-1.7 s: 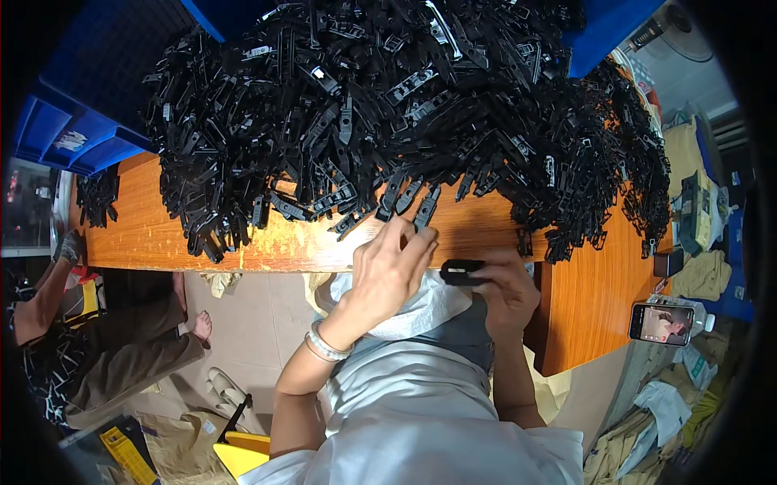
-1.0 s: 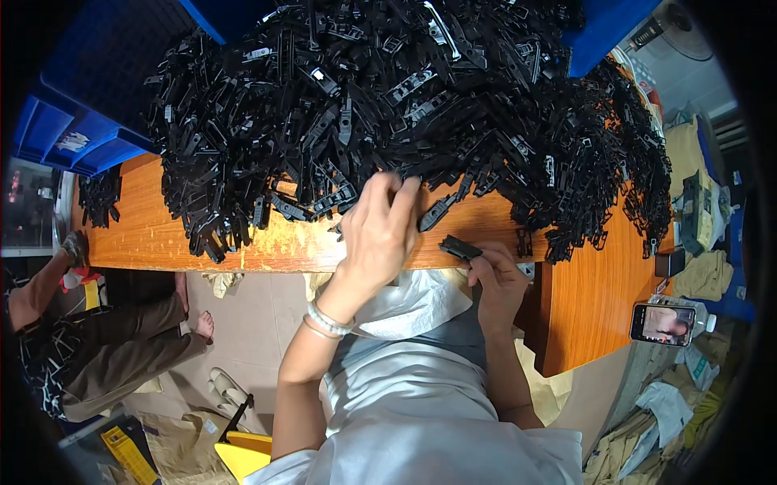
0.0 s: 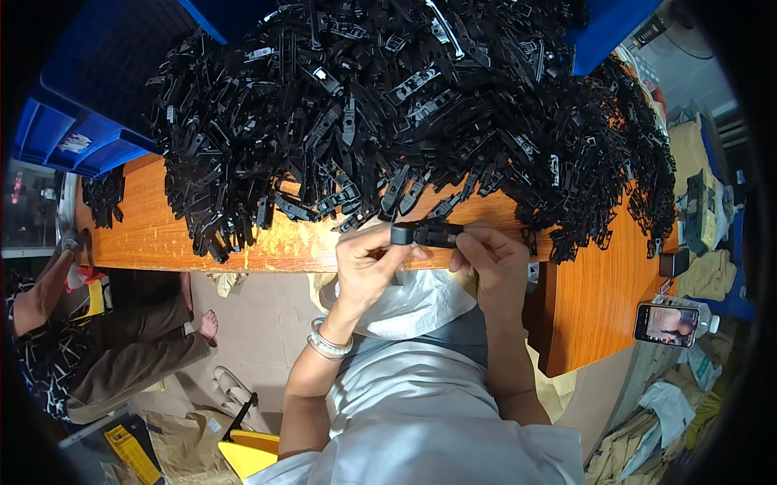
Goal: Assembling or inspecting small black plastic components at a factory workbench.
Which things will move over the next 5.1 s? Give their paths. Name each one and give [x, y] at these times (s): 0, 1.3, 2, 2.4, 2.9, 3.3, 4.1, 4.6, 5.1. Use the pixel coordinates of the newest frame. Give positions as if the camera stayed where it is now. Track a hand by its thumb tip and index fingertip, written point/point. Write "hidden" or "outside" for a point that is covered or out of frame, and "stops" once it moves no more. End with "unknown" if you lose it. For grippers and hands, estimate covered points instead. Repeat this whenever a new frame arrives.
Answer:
black plastic latch housing: [437, 235] [457, 245] [426, 264] [426, 262] [418, 268] [415, 274] hidden hidden hidden
black plastic latch housing: [338, 198] [338, 198] [338, 198] [338, 198] [338, 198] [338, 198] [296, 218] [335, 236] [427, 269]
long black plastic cover: hidden [402, 38] [417, 242] [408, 248] [416, 250] [411, 266] hidden hidden hidden
small black spring clip: [529, 240] [529, 240] [529, 240] [529, 240] [529, 240] [529, 240] [529, 240] [528, 248] [441, 268]
left hand: [409, 241]/[417, 241] [397, 52]/[396, 38] [423, 281]/[417, 227] [396, 280]/[410, 227] [411, 286]/[409, 244] [414, 295]/[415, 255] [303, 228]/[293, 219] [341, 238]/[323, 224] [424, 284]/[421, 250]
right hand: [460, 238]/[452, 240] [478, 255]/[472, 241] [452, 270]/[451, 252] [451, 265]/[449, 246] [442, 272]/[443, 248] [441, 274]/[436, 248] [432, 291]/[423, 284] [522, 251]/[532, 248] [456, 281]/[452, 271]

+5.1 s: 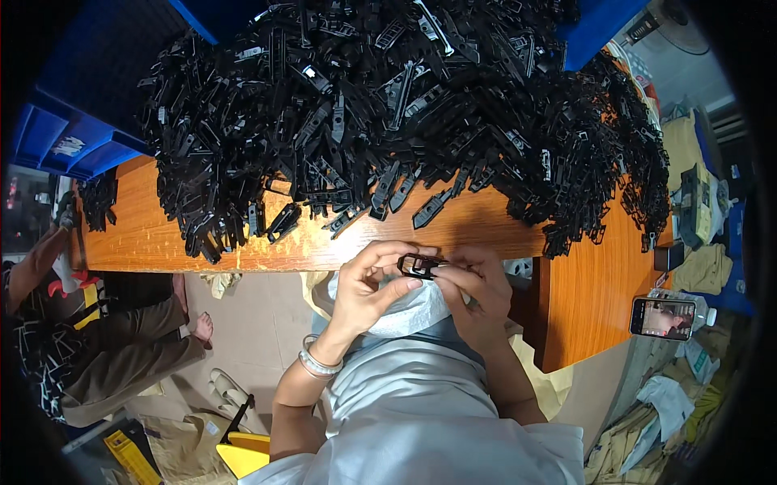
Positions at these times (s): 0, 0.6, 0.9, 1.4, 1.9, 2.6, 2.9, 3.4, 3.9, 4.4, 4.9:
black plastic latch housing: [419, 266] [444, 276] [466, 248] [468, 240] [454, 244] [443, 241] [437, 242] [419, 244] [453, 246] [450, 248] [433, 259]
pointed black plastic lever: [431, 210] [431, 210] [431, 210] [426, 205] [428, 236] [417, 235] [411, 231] [401, 240] hidden hidden hidden
long black plastic cover: hidden hidden hidden hidden hidden hidden hidden hidden hidden [396, 113] [423, 239]
left hand: [416, 281]/[412, 247] [438, 276]/[436, 251] [415, 227]/[411, 213] [408, 221]/[405, 209] [399, 254]/[426, 240] [420, 243]/[428, 224] [387, 222]/[419, 222] [426, 248]/[426, 246] [431, 227]/[433, 224] [394, 115]/[386, 117] [407, 242]/[416, 237]
right hand: [448, 277]/[444, 268] [452, 279]/[448, 269] [477, 256]/[471, 253] [478, 254]/[474, 245] [466, 255]/[463, 242] [458, 254]/[452, 244] [448, 256]/[443, 247] [437, 266]/[437, 250] [456, 261]/[451, 237] [467, 259]/[464, 234] [449, 272]/[453, 250]

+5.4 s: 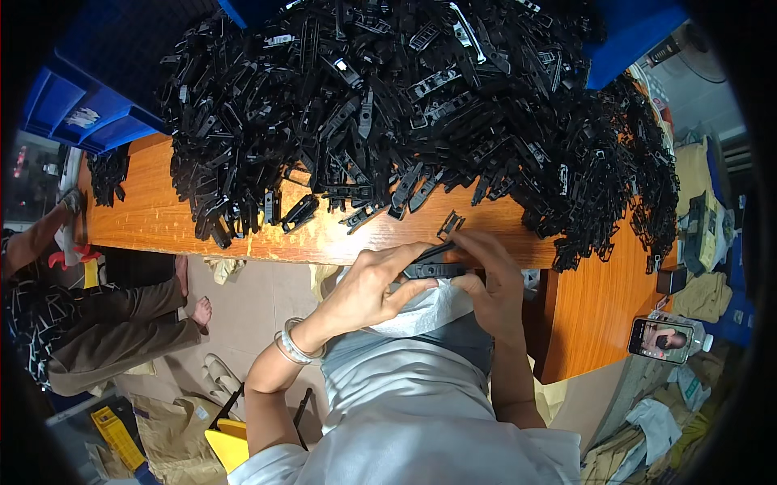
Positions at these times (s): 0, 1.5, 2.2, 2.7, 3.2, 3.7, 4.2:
black plastic latch housing: [300, 212] [296, 212] [344, 243] [354, 249] [392, 285] [406, 282] [423, 283]
small black spring clip: [450, 226] [455, 223] [456, 217] [459, 208] [404, 291] [417, 283] hidden
left hand: [431, 289]/[431, 251] [298, 210]/[295, 180] [348, 253]/[350, 222] [367, 265]/[363, 238] [400, 299]/[396, 268] [409, 299]/[408, 271] [420, 292]/[431, 276]
right hand: [455, 273]/[455, 242] [455, 235]/[462, 227] [460, 226]/[463, 222] [461, 220]/[466, 212] [416, 299]/[409, 290] [428, 296]/[420, 287] [441, 299]/[436, 285]

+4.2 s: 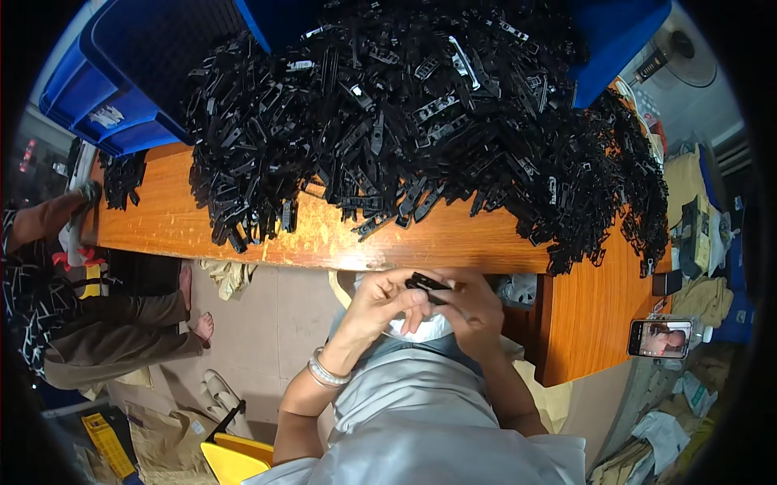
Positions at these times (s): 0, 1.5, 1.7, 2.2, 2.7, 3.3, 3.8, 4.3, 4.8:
black plastic latch housing: [427, 287] [480, 233] [475, 236] [444, 264] [425, 277] [416, 281] [457, 252] [449, 242] [442, 237]
black plastic lever: hidden hidden hidden [380, 258] [404, 275] [400, 280] hidden hidden hidden
left hand: [425, 293]/[434, 280] [340, 205]/[336, 200] [340, 235]/[336, 230] [376, 273]/[377, 261] [396, 288]/[407, 283] [431, 290]/[430, 290] [416, 89]/[414, 88] [404, 90]/[395, 89] [399, 116]/[392, 113]
right hand: [444, 303]/[439, 288] [502, 242]/[491, 231] [498, 246]/[484, 237] [468, 268]/[450, 267] [445, 279]/[436, 280] [436, 291]/[436, 273] [475, 261]/[471, 252] [464, 253]/[467, 240] [457, 251]/[459, 236]

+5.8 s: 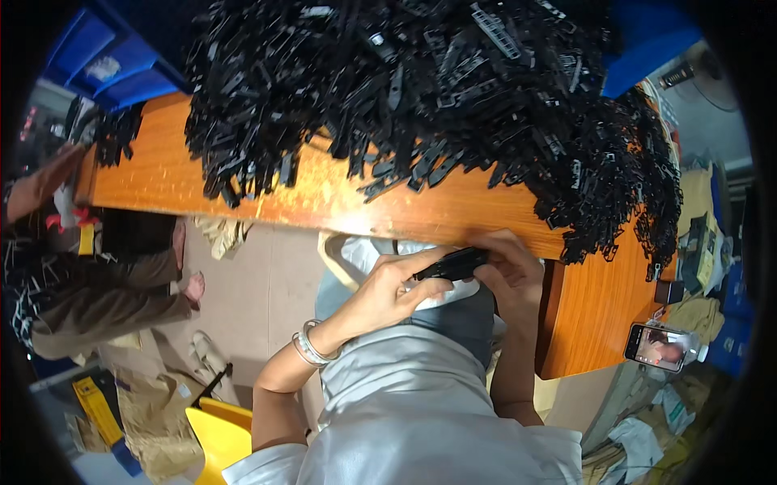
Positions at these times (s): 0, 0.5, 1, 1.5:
black plastic latch housing: [452, 266] [432, 272] [405, 266] [359, 254]
white-lined tan sack: [382, 264] [398, 262] [372, 266] [355, 272]
left hand: [439, 282]/[446, 262] [340, 219]/[330, 216] [304, 231]/[295, 221] [276, 268]/[270, 247]
right hand: [472, 270]/[472, 248] [440, 275]/[439, 265] [414, 262]/[408, 254] [368, 254]/[369, 255]

